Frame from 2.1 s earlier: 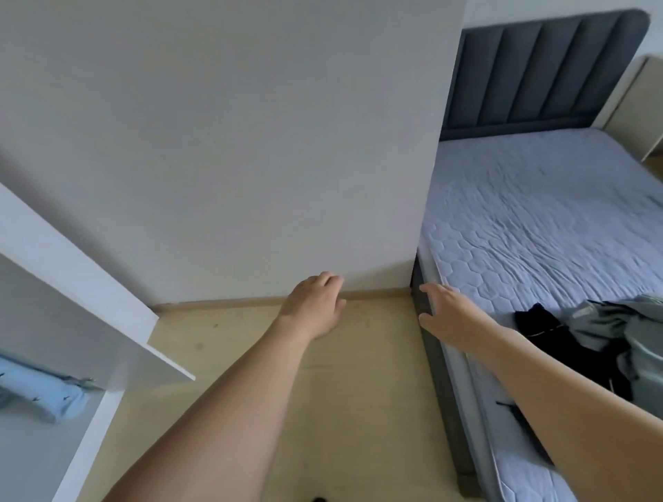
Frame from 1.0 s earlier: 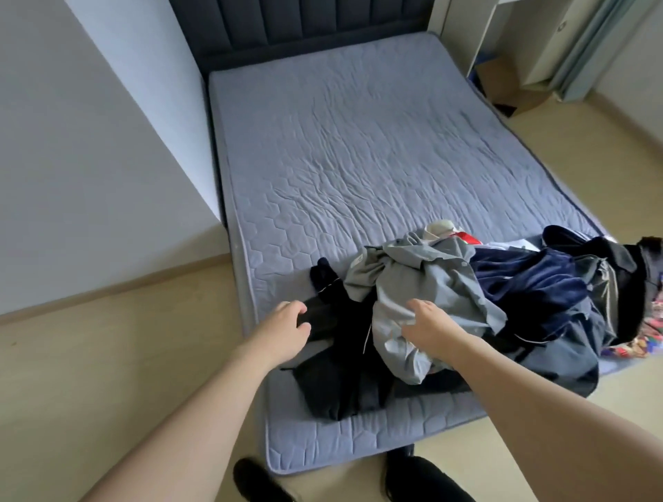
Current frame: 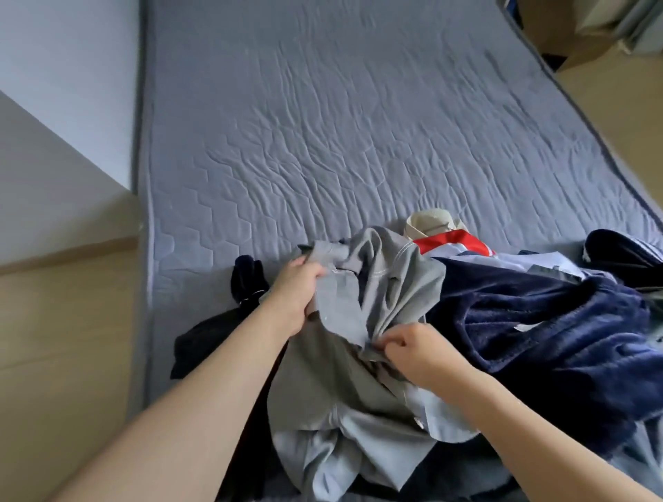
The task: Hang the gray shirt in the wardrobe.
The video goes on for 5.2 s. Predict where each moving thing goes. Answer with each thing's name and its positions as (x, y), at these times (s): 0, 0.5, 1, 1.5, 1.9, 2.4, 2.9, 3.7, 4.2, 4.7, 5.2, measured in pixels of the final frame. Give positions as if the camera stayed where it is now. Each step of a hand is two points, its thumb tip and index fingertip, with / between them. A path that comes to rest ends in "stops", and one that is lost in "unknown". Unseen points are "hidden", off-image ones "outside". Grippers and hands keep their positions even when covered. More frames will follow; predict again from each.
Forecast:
gray button-up shirt: (363, 357) (204, 393) hidden hidden hidden hidden hidden hidden hidden hidden hidden
right hand: (391, 344)/(373, 348) (7, 343)/outside unknown

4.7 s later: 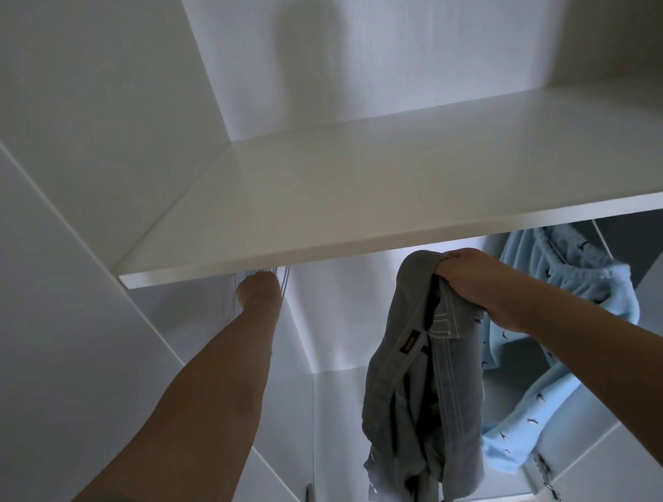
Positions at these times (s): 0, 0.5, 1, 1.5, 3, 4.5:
gray button-up shirt: (425, 378) (435, 384) (490, 442) outside outside outside
white wire hanger: hidden (285, 315) (332, 357) outside (659, 314) outside
left hand: (259, 294)/(264, 293) (274, 273)/(281, 280) (309, 355)/(323, 360) outside outside outside/(650, 252)
right hand: (425, 265)/(419, 281) (444, 270)/(439, 285) (500, 286)/(500, 297) (574, 314)/(588, 336) outside outside

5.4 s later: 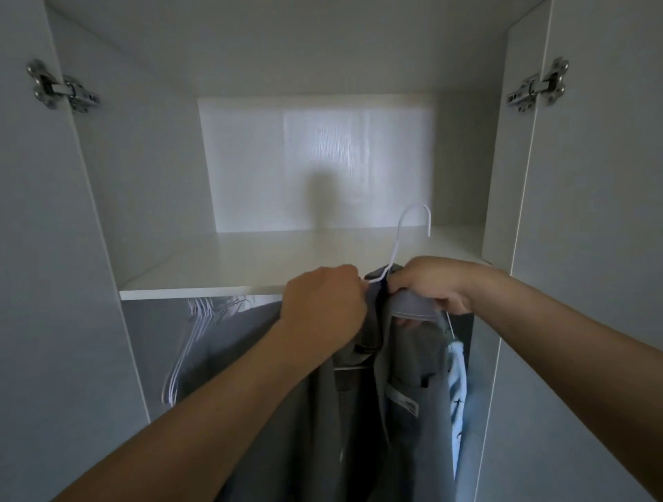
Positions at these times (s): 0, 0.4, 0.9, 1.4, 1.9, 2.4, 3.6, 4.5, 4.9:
gray button-up shirt: (342, 398) (346, 375) (336, 364) (331, 345) (345, 383) (315, 465) (372, 387) (415, 385) (427, 396)
white wire hanger: (368, 311) (339, 275) (333, 269) (353, 244) (352, 285) (334, 364) (377, 314) (426, 309) (439, 309)
left hand: (355, 274)/(346, 284) (312, 245)/(312, 265) (321, 206)/(323, 236) (279, 224)/(281, 217) (315, 277)/(302, 297) (303, 372)/(302, 384) (374, 319)/(380, 316) (419, 323)/(419, 317) (434, 325)/(435, 320)
right hand: (388, 291)/(386, 304) (372, 279)/(380, 286) (349, 269)/(346, 267) (378, 237)/(367, 249) (339, 267)/(360, 284) (324, 369)/(340, 356) (386, 303)/(388, 308) (449, 310)/(427, 322) (464, 326)/(448, 322)

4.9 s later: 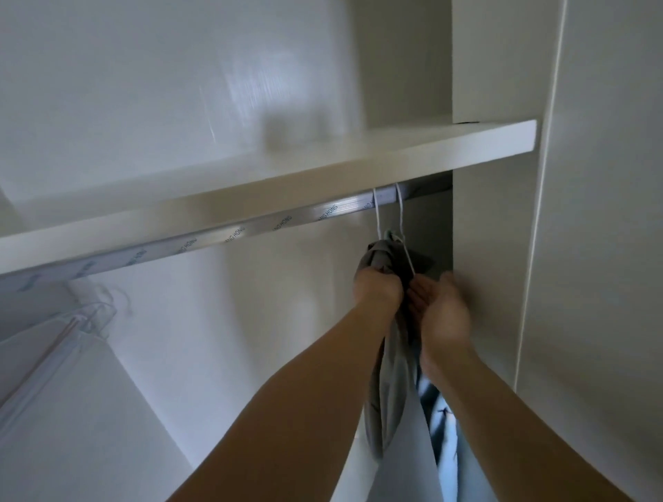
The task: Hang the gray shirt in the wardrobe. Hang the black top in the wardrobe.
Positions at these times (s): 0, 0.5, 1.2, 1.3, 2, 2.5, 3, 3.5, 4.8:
gray button-up shirt: (399, 393) (410, 404) (399, 414) stops
white wire hanger: (381, 254) (385, 251) hidden hidden hidden (275, 282) hidden hidden hidden
left hand: (388, 284)/(390, 274) (400, 285)/(391, 284) (233, 371)/(237, 374) (157, 402)/(170, 396) outside/(19, 455) outside unknown
right hand: (440, 276)/(410, 274) (451, 302)/(428, 303) (333, 339)/(331, 305) (260, 355)/(266, 314) (76, 433)/(105, 388) unknown

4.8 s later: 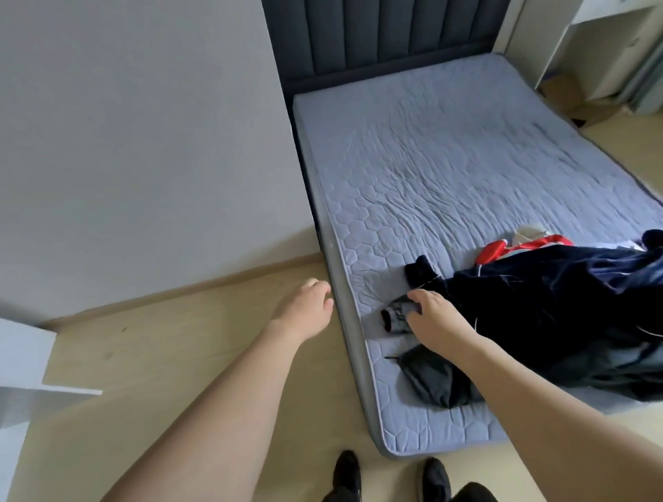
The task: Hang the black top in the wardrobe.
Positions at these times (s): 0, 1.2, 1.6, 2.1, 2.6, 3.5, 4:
black velvet top with white piping: (554, 300) (564, 271) (595, 267) (606, 264) (622, 261) outside hidden
left hand: (330, 296)/(328, 290) (494, 285)/(489, 264) (517, 278)/(514, 277) (523, 270)/(510, 256) (555, 272)/(555, 267) (549, 298)/(551, 289) unknown
right hand: (412, 311)/(408, 296) (562, 293)/(559, 268) (578, 275)/(572, 269) (599, 283)/(593, 264) (625, 279)/(629, 258) (376, 94)/(354, 93) unknown

